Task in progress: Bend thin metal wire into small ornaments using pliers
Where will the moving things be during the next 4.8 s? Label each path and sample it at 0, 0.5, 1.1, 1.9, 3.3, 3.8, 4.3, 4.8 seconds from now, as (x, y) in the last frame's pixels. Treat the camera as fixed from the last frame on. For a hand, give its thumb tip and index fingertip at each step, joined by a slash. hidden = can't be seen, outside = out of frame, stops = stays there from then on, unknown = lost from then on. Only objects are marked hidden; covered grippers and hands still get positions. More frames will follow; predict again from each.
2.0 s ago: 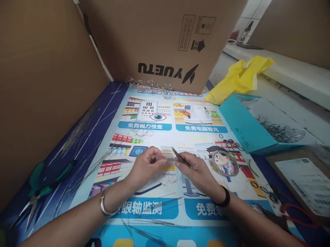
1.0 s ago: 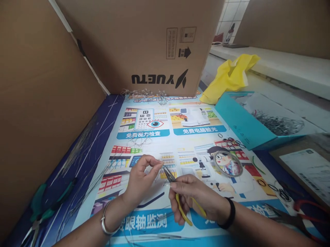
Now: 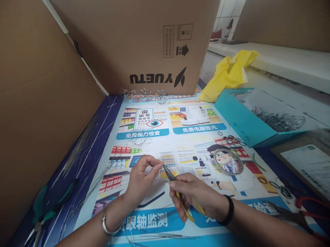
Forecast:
yellow-handled needle-nose pliers: (177, 187) (176, 187) (176, 187) (175, 188) (182, 174) (182, 179) (181, 172) (181, 179)
thin silver wire piece: (163, 164) (163, 165) (163, 165) (163, 167) (170, 174) (164, 171) stops
left hand: (160, 164)/(157, 164) (159, 166)/(157, 166) (160, 166)/(159, 165) (160, 168)/(160, 167) (166, 170)/(165, 171) (161, 166)/(162, 167) (160, 165)/(161, 167) (163, 167)/(165, 170)
right hand: (170, 182)/(173, 197) (167, 183)/(171, 198) (168, 184)/(171, 198) (167, 185)/(172, 197) (174, 176)/(178, 180) (172, 180)/(180, 184) (177, 175)/(180, 174) (173, 182)/(178, 186)

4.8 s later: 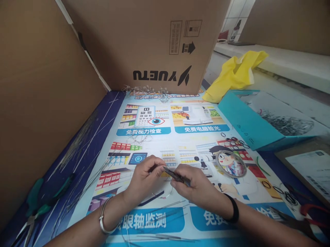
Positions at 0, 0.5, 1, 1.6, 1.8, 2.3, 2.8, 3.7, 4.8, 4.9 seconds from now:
yellow-handled needle-nose pliers: (182, 179) (183, 179) (181, 178) (181, 171) (181, 172) (180, 172) (179, 176) (181, 174) stops
left hand: (164, 165)/(166, 168) (165, 166)/(166, 169) (161, 162)/(161, 165) stops
right hand: (174, 182)/(179, 186) (175, 179)/(176, 184) (175, 178)/(176, 177) (180, 172)/(181, 172) stops

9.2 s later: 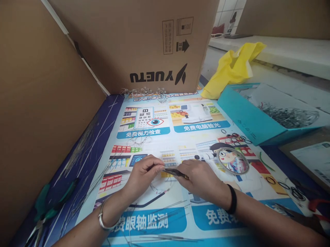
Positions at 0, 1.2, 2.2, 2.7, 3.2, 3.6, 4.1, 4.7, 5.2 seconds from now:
thin silver wire piece: (163, 172) (164, 172) (163, 165) (164, 168) (164, 167) (164, 167) (164, 167) (164, 171) (163, 173)
left hand: (162, 165)/(165, 167) (164, 166)/(167, 168) (163, 167)/(160, 172) (163, 164)/(161, 169) (166, 167)/(168, 168) (166, 166)/(167, 170) (163, 168)/(165, 172) (162, 174)/(162, 178) (159, 176)/(162, 182)

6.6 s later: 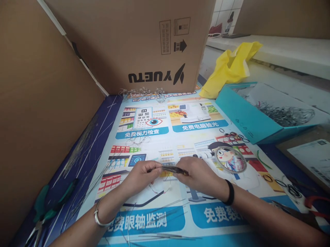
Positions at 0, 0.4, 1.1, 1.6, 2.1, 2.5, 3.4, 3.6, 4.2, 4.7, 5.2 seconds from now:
left hand: (161, 170)/(162, 176) (161, 169)/(161, 177) (161, 169)/(162, 177) (162, 166)/(166, 168) (160, 162)/(163, 168) (161, 163)/(161, 170) (161, 164)/(164, 168) (161, 164)/(163, 169) (161, 163)/(160, 174) (159, 161)/(158, 174) (162, 165)/(160, 177)

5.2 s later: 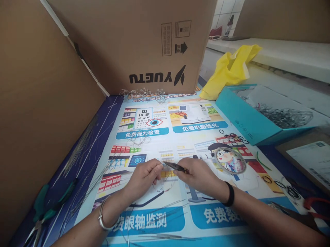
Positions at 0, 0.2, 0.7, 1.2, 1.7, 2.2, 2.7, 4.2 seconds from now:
thin silver wire piece: (162, 165) (162, 165) (162, 168) (161, 169) (162, 166) (163, 167) (163, 169) (154, 160)
left hand: (162, 165)/(160, 177) (162, 166)/(160, 178) (159, 165)/(162, 165) (159, 165)/(161, 171) (160, 163)/(160, 169) (161, 166)/(161, 171) (160, 164)/(160, 169) (149, 152)/(149, 152)

